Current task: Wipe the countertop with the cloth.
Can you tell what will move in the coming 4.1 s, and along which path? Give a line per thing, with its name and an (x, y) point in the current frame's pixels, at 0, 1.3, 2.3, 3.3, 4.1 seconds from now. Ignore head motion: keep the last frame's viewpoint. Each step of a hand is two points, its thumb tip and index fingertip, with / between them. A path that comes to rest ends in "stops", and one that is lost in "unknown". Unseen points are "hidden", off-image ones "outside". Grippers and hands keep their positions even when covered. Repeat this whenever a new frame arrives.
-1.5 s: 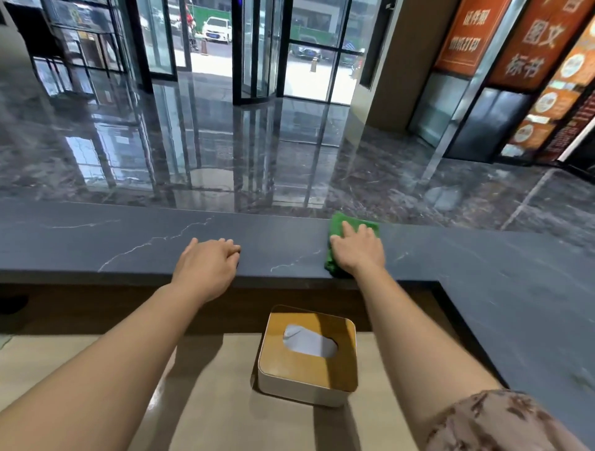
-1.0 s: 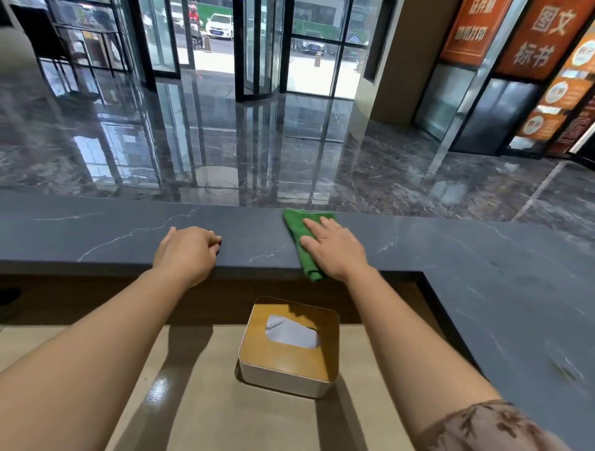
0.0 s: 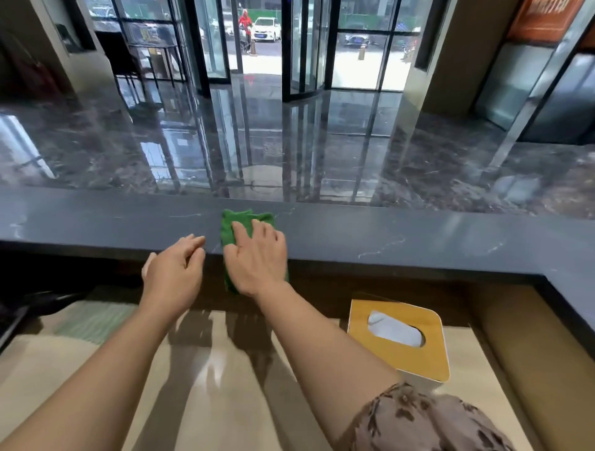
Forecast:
green cloth: (247, 238) (484, 257) (491, 226) (553, 233) outside
left hand: (199, 248)/(201, 235) (356, 258)/(365, 236) (433, 246)/(427, 251) (433, 252)/(426, 244) (548, 313)/(536, 282)
right hand: (230, 242)/(237, 224) (488, 284)/(487, 242) (495, 220)/(491, 204) (546, 234)/(546, 215) outside

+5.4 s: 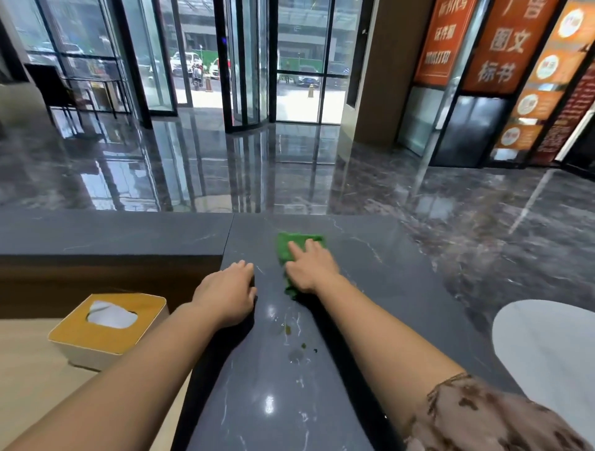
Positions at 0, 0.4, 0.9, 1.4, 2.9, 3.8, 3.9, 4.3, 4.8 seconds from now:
green cloth: (297, 256) (340, 242) (268, 238) (380, 229) (312, 225) (405, 264) (413, 277) (402, 264) (317, 262)
left hand: (257, 285)/(253, 265) (269, 293)/(261, 261) (282, 293)/(261, 260) (281, 294)/(261, 266) (312, 276)/(299, 265) (312, 279)/(293, 273) (312, 280)/(294, 273) (316, 287)/(300, 270) (281, 270)/(277, 254)
right hand: (293, 261)/(294, 239) (341, 243)/(341, 227) (268, 241)/(268, 225) (376, 231)/(382, 219) (312, 226)/(311, 211) (402, 270)/(409, 250) (409, 284)/(416, 261) (399, 265)/(405, 244) (312, 267)/(313, 244)

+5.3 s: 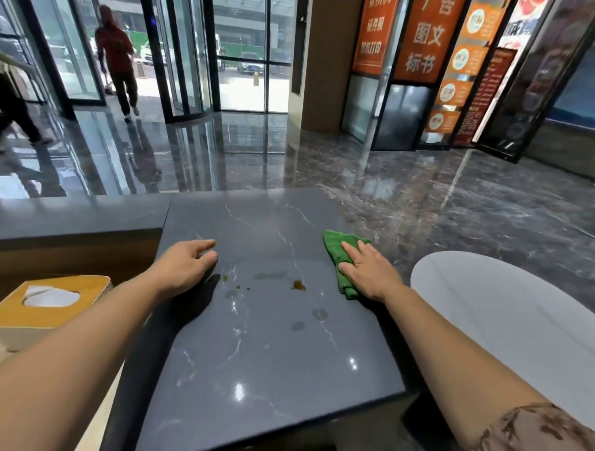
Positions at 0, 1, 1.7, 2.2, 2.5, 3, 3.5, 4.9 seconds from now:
green cloth: (344, 258) (354, 312) (308, 281) (298, 298) (270, 336) (356, 317) (234, 370) (319, 334)
left hand: (216, 253)/(215, 239) (197, 298)/(198, 273) (171, 324)/(161, 299) (159, 338)/(151, 335) (158, 335)/(149, 332) (159, 341)/(151, 337) (162, 341)/(151, 341) (48, 388)/(99, 394)
right hand: (341, 263)/(345, 240) (350, 315)/(362, 285) (308, 283)/(307, 259) (291, 306)/(293, 272) (273, 345)/(267, 303) (348, 326)/(357, 293) (224, 383)/(236, 330) (309, 340)/(328, 311)

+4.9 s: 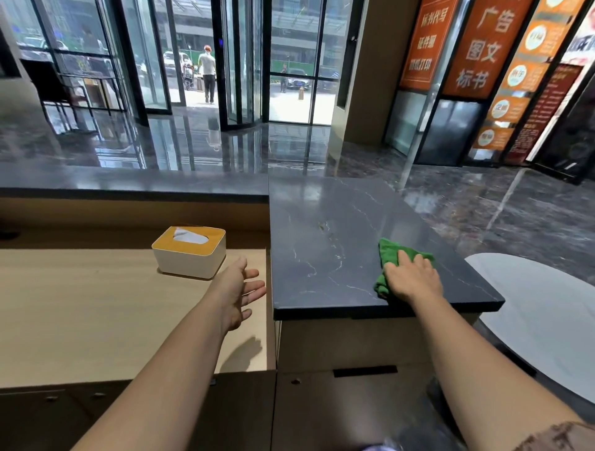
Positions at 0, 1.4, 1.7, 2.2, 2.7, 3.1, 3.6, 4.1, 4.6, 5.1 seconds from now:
green cloth: (397, 265) (289, 231) (383, 223) (282, 216) (369, 203) (293, 195) (262, 208) (269, 259) (272, 257) (271, 217)
left hand: (245, 259)/(262, 275) (252, 213)/(267, 231) (255, 213)/(269, 230) (253, 205)/(268, 222) (263, 196)/(270, 212) (240, 198)/(255, 214) (231, 209)/(249, 225) (219, 228)/(242, 245) (230, 225)/(253, 243) (243, 195)/(255, 210)
right hand: (392, 265)/(403, 253) (291, 230)/(291, 215) (382, 222)/(386, 212) (276, 215)/(279, 201) (367, 202)/(373, 194) (289, 193)/(290, 185) (258, 207)/(260, 207) (250, 245)/(263, 251) (257, 242)/(261, 251) (261, 203)/(260, 210)

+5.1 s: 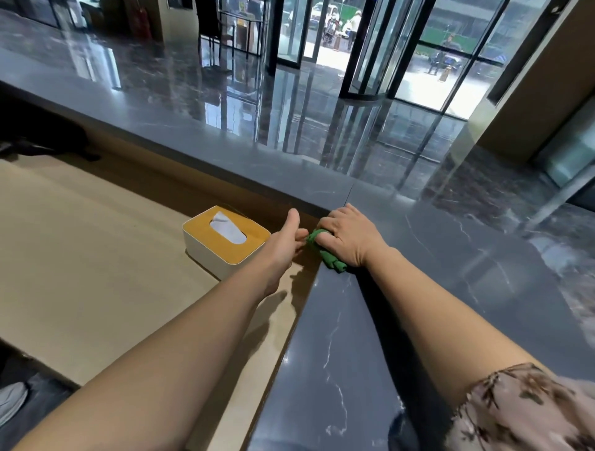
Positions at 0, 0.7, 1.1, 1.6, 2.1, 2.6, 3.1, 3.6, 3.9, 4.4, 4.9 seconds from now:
green cloth: (326, 251) outside (231, 447) outside outside outside outside (592, 418) (575, 381) outside outside
left hand: (294, 211)/(308, 232) (211, 306)/(250, 358) (180, 338)/(230, 369) (288, 423)/(308, 390) (290, 434)/(304, 407) outside/(408, 411) outside outside/(495, 450) outside/(492, 448) outside (381, 443)/(391, 403)
right hand: (317, 231)/(319, 230) (202, 438)/(240, 411) outside/(245, 441) outside outside outside outside outside outside outside outside

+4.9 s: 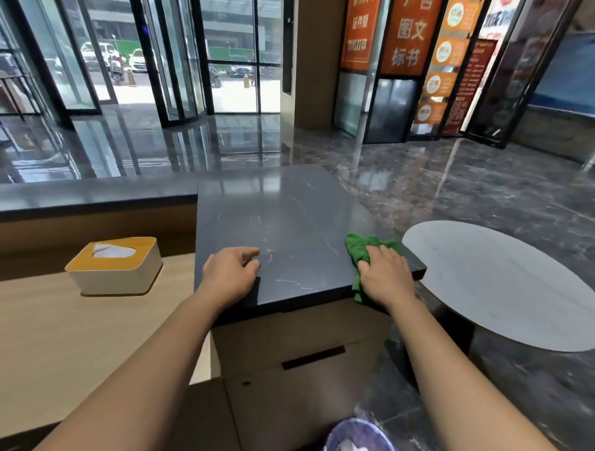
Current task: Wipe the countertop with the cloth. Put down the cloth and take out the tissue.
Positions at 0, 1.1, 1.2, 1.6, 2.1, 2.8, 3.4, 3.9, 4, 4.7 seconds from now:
green cloth: (367, 257) (138, 283) (131, 276) (146, 252) (155, 254) (149, 244) (133, 243) (113, 241) (112, 241) (120, 239)
tissue box with yellow lid: (114, 265) (114, 265) (114, 265) (114, 265) (120, 265) (111, 272) (104, 275) stops
white tissue: (113, 251) (113, 251) (113, 251) (113, 251) (113, 251) (113, 251) (113, 251) (90, 260) (92, 260) (61, 241)
left hand: (257, 259)/(258, 246) (92, 305)/(99, 295) (90, 305)/(97, 295) (89, 278)/(93, 273) (92, 265)/(86, 250) (87, 271)/(90, 255) (75, 274)/(78, 259) (73, 252)/(71, 243) (74, 252)/(72, 251) (29, 219)/(26, 222)
right hand: (362, 260)/(367, 249) (149, 279)/(148, 261) (141, 270)/(141, 254) (149, 242)/(151, 237) (156, 251)/(164, 241) (156, 241)/(160, 237) (143, 247)/(145, 250) (129, 241)/(125, 235) (124, 244)/(120, 239) (57, 248)/(75, 211)

